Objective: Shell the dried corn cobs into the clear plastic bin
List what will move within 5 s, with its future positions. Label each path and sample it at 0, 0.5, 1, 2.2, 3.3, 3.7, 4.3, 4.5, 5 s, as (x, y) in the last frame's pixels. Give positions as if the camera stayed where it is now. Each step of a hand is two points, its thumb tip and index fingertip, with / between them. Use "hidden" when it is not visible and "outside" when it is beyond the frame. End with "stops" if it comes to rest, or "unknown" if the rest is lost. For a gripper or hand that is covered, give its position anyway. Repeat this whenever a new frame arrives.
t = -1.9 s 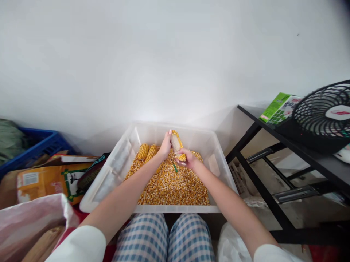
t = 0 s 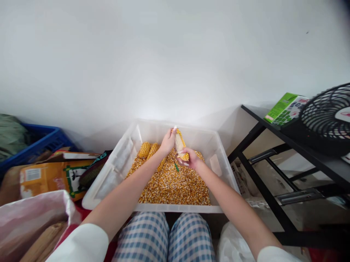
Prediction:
left hand: (177, 129)/(179, 132) (176, 129)/(178, 133) (171, 128)/(176, 131) (171, 129)/(177, 133) (170, 130)/(174, 133) (168, 126)/(176, 130) (179, 131)/(177, 131) (178, 132)/(177, 133) (173, 129)/(177, 133)
right hand: (181, 152)/(180, 155) (181, 153)/(179, 152) (180, 154)/(178, 157) (177, 154)/(175, 150) (172, 157)/(172, 152) (173, 154)/(174, 148) (168, 152)/(170, 149) (169, 155)/(170, 152) (170, 155)/(171, 150)

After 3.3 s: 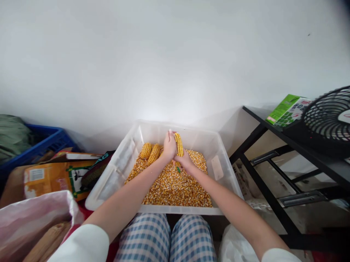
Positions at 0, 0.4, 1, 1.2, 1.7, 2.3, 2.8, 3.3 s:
left hand: (171, 131)/(176, 134) (170, 127)/(177, 131) (180, 132)/(178, 132) (180, 134)/(178, 134) (174, 131)/(178, 134) (167, 129)/(172, 136) (161, 130)/(169, 135) (157, 127)/(168, 133)

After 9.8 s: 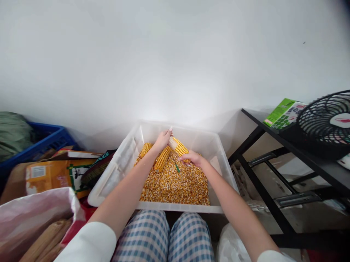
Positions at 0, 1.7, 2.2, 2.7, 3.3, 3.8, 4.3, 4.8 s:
partly shelled corn cob: (179, 148) (182, 142) (188, 145) (195, 147) (192, 146) (194, 146) (197, 146) (197, 145)
left hand: (172, 129)/(173, 137) (173, 133)/(179, 141) (195, 150)/(188, 144) (194, 144)/(193, 153) (189, 142)/(191, 149) (190, 142)/(193, 147) (197, 161)/(195, 158) (197, 159)/(195, 156)
right hand: (179, 160)/(180, 160) (181, 144)/(179, 143) (197, 135)/(192, 138) (209, 137)/(199, 139) (205, 134)/(196, 138) (207, 134)/(197, 136) (211, 133)/(202, 136) (212, 134)/(201, 138)

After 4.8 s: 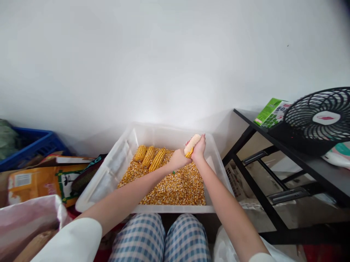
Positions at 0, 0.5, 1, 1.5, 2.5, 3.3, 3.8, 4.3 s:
partly shelled corn cob: (191, 146) (190, 149) (187, 145) (187, 148) (180, 158) (176, 152) (168, 147) (169, 152)
left hand: (191, 161)/(189, 158) (184, 158)/(181, 153) (187, 158)/(184, 158) (188, 158)/(184, 155) (183, 154)/(176, 160) (158, 134)/(167, 143) unknown
right hand: (204, 135)/(194, 139) (203, 138)/(194, 141) (195, 134)/(192, 138) (196, 134)/(193, 139) (180, 167)/(177, 164) (175, 162)/(177, 162) (164, 160)/(166, 158) (164, 160)/(167, 162)

